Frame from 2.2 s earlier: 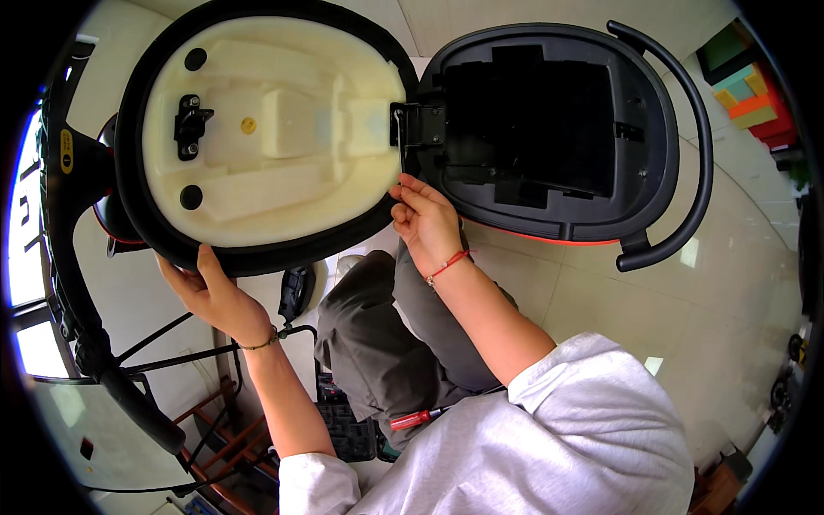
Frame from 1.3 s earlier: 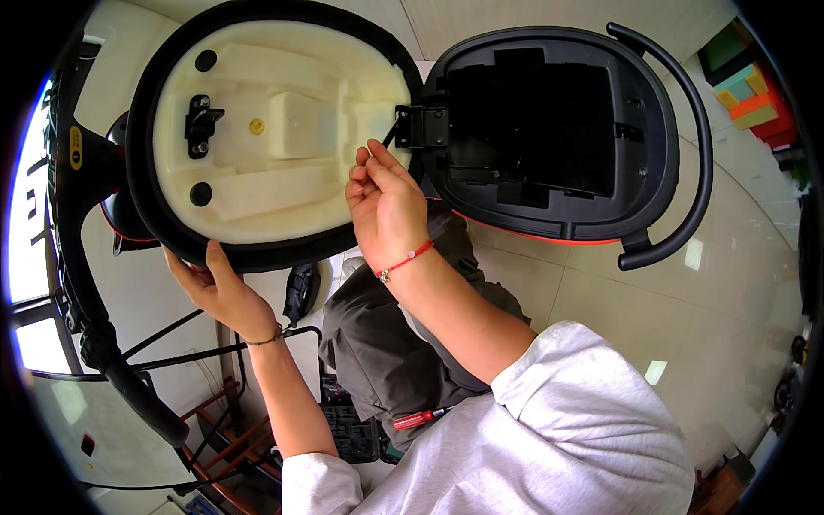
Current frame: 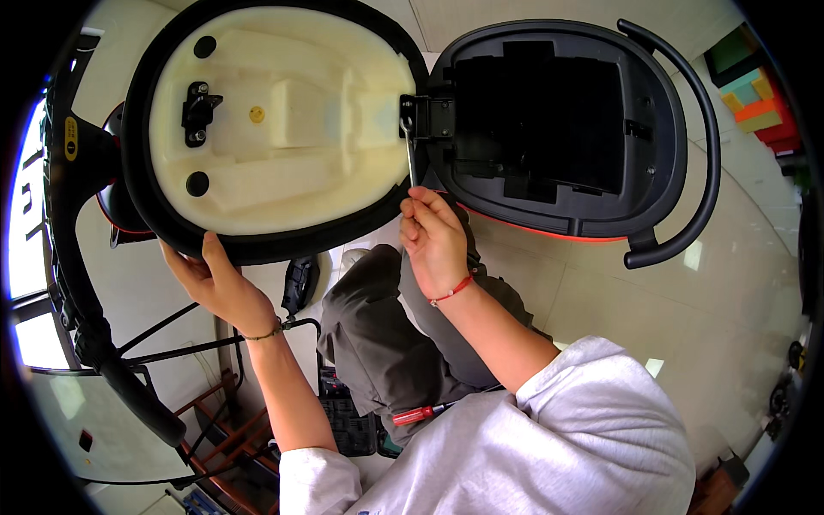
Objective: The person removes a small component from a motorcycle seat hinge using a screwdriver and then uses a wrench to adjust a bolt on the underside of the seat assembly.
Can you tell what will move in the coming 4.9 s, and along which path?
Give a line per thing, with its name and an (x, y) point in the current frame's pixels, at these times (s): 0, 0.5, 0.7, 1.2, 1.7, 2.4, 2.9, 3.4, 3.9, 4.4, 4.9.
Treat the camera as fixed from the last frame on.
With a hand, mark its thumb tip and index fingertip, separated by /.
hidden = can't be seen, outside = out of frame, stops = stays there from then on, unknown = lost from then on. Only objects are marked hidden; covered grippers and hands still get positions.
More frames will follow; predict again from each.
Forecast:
small silver wrench: (411, 157) (395, 137) (391, 134) (390, 116) (404, 132) (389, 143) (388, 134) (381, 124) (379, 124) (412, 152) (400, 149)
right hand: (417, 202)/(411, 189) (387, 163)/(383, 147) (380, 153)/(378, 138) (370, 117)/(373, 105) (394, 166)/(397, 151) (374, 162)/(364, 158) (374, 146)/(367, 146) (363, 128)/(356, 128) (360, 130)/(352, 128) (420, 187)/(408, 185) (400, 171)/(387, 170)

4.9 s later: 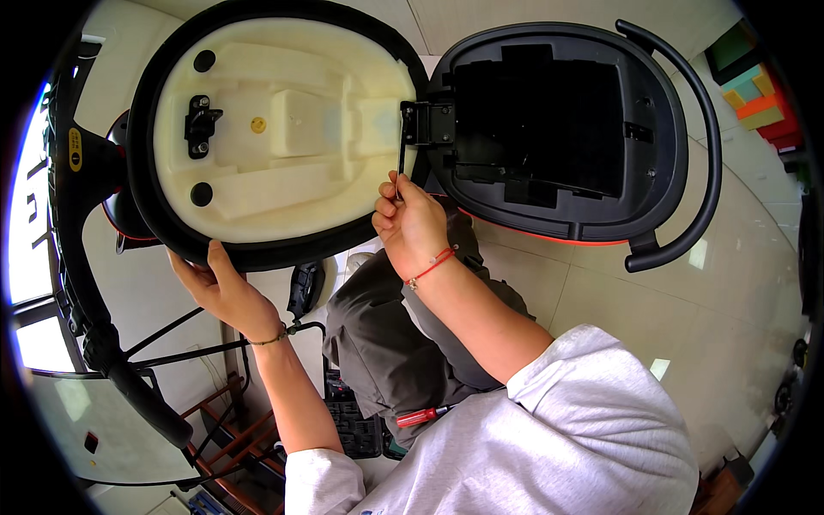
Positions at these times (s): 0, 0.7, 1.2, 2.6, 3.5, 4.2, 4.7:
black scooter seat with cream underside: (278, 131) (278, 131) (277, 131) (278, 131) (278, 132) (261, 153) (242, 203)
small silver wrench: (402, 154) (389, 146) (384, 144) (385, 133) (417, 152) (439, 175) (399, 97)
left hand: (208, 244)/(178, 231) (209, 244)/(178, 232) (209, 244)/(179, 232) (208, 243)/(178, 231) (208, 243)/(177, 229) (227, 231)/(178, 219) (234, 228)/(177, 216)
right hand: (402, 177)/(389, 176) (379, 160)/(365, 158) (374, 155)/(360, 157) (371, 139)/(359, 141) (428, 182)/(414, 184) (469, 176)/(468, 168) (389, 74)/(395, 68)

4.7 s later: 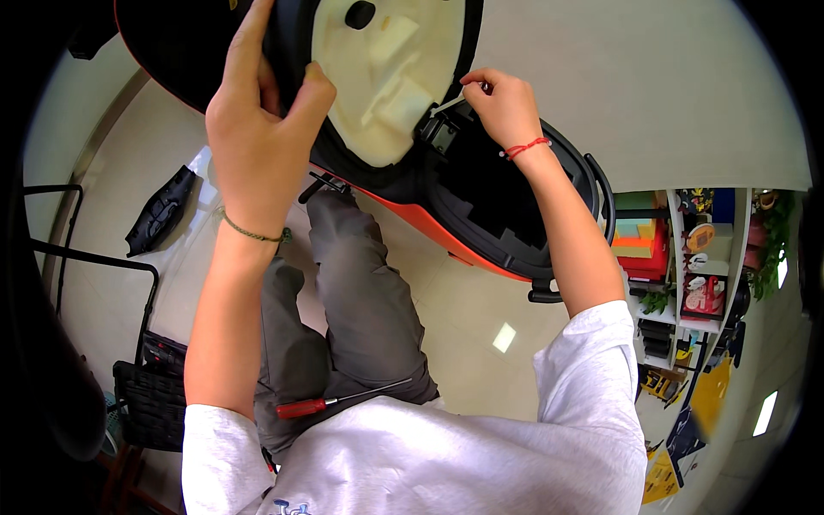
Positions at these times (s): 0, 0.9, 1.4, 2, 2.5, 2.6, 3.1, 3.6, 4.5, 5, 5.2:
black scooter seat with cream underside: (380, 64) (378, 73) (378, 77) (379, 79) (388, 54) (387, 53) (391, 46) (387, 50) (379, 73) stops
small silver wrench: (455, 102) (426, 84) (432, 85) (416, 114) (429, 116) (422, 123) (419, 139) (448, 126) (452, 106) (443, 93) (417, 110)
left hand: (313, 73)/outside (314, 73)/outside (307, 75)/outside (302, 75)/outside (295, 66)/outside (291, 66)/outside (289, 68)/outside (292, 69)/(259, 1) (307, 69)/outside (302, 71)/outside (302, 69)/(270, 1)
right hand: (471, 86)/(469, 83) (408, 86)/(423, 83) (418, 89)/(429, 85) (410, 118)/(424, 115) (384, 143)/(397, 140) (381, 158)/(394, 155) (400, 187)/(404, 182) (448, 138)/(458, 126) (462, 112)/(472, 99) (439, 99)/(445, 87) (420, 115)/(420, 102)

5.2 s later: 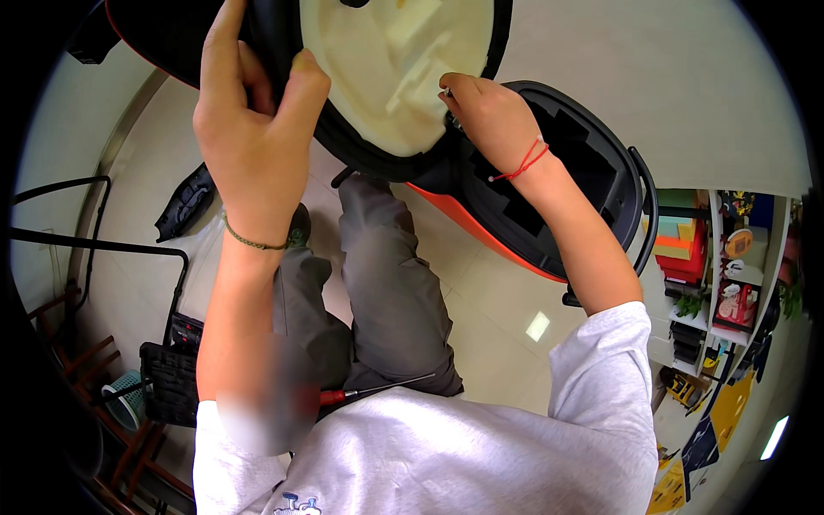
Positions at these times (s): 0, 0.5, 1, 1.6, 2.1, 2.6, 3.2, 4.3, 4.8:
small silver wrench: (447, 94) (460, 139) (489, 83) (456, 78) (465, 145) (488, 82) (457, 109) (452, 95) (503, 112)
right hand: (450, 100)/(450, 85) (459, 179)/(449, 167) (487, 83)/(489, 70) (455, 85)/(452, 73) (470, 175)/(458, 166) (482, 85)/(484, 76) (453, 147)/(440, 139) (455, 104)/(449, 93) (496, 117)/(486, 101)

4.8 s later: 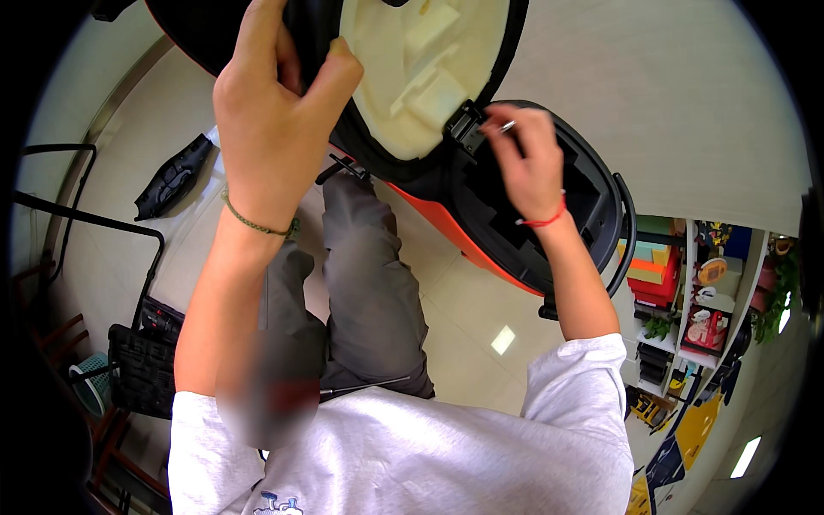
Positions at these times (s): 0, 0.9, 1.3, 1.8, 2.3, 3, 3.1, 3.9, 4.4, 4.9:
black scooter seat with cream underside: (412, 64) (416, 58) (416, 56) (424, 57) (422, 54) (426, 52) (430, 52) (432, 49) (424, 41) (417, 38)
small silver wrench: (505, 127) (493, 111) (493, 111) (495, 115) stops
left hand: (330, 48)/outside (344, 57)/outside (357, 57)/outside (366, 65)/outside (369, 71)/outside (375, 74)/outside (384, 72)/outside (387, 80)/outside (389, 75)/outside (393, 69)/outside
right hand: (497, 131)/(490, 115) (470, 103)/(468, 115) stops

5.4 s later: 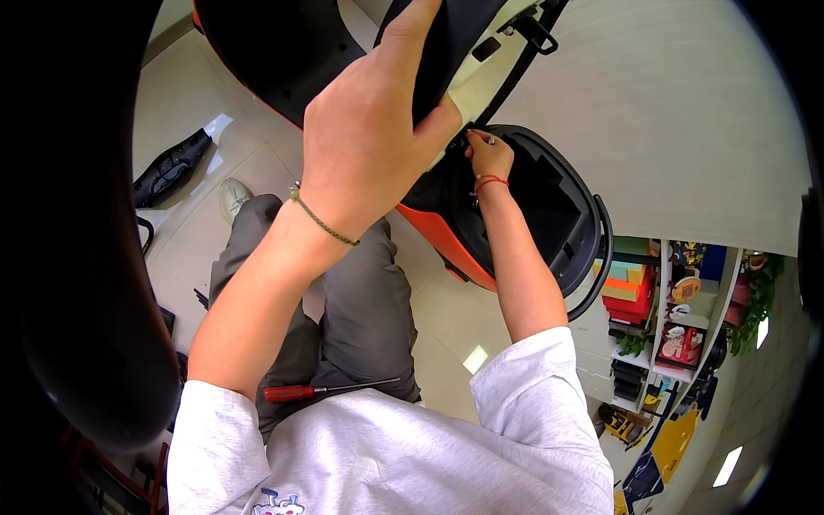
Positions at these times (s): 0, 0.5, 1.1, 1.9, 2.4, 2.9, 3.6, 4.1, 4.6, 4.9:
black scooter seat with cream underside: (467, 70) (465, 69) (468, 69) (465, 68) (465, 68) (468, 84) (407, 59) (368, 107) (310, 136) (236, 170)
small silver wrench: (491, 140) (489, 140) (492, 142) (489, 141) (490, 143) (518, 181) (505, 81) (465, 55) (390, 69) (380, 125)
left hand: (449, 92)/outside (446, 95)/outside (447, 99)/outside (448, 97)/outside (440, 97)/outside (413, 92)/outside (359, 58)/outside (389, 83)/(428, 33) (231, 139)/(255, 74) (115, 257)/(81, 214)
right hand: (471, 128)/(465, 137) (468, 129)/(465, 138) (473, 127)/(468, 138) (470, 128)/(463, 145) (473, 132)/(471, 133) (535, 142)/(534, 143) (481, 91)/(491, 84) (429, 40)/(433, 43) (367, 95)/(384, 92) (347, 146)/(377, 145)

